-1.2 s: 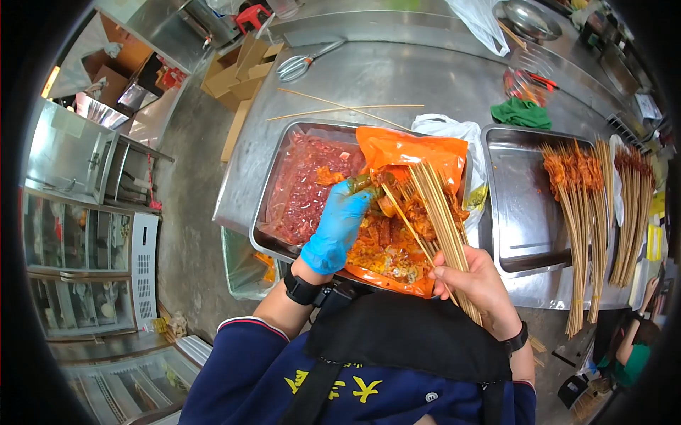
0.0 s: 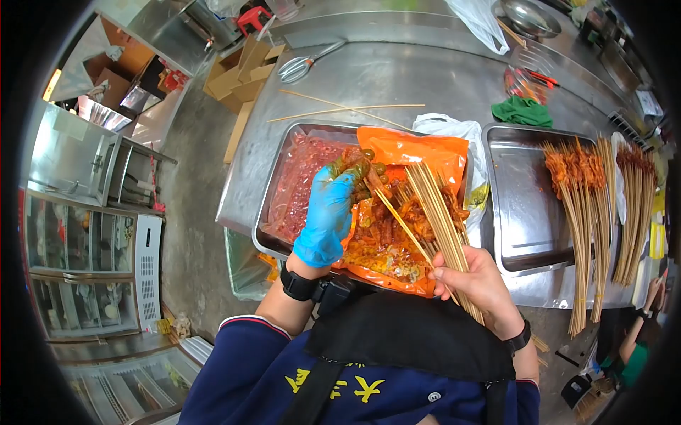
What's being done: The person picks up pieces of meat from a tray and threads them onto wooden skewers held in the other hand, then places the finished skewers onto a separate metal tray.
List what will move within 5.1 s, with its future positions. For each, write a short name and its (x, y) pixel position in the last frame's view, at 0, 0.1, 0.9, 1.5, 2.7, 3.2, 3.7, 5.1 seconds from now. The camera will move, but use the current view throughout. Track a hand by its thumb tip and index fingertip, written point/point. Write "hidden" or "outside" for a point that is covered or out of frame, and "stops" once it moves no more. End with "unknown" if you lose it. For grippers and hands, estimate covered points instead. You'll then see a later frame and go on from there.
single wooden skewer: (412, 236) (413, 235) (421, 243) (421, 244) (423, 244) hidden hidden (436, 258)
piece of orange marinated meat: (371, 178) (373, 179) (391, 198) (388, 201) (401, 202) hidden hidden (422, 233)
left hand: (357, 167)/(368, 156) (356, 168)/(366, 155) (378, 198)/(381, 178) (375, 189)/(393, 178) (387, 204)/(395, 184) (378, 191)/(383, 171) (388, 193)/(391, 176) (410, 213)/(423, 201)

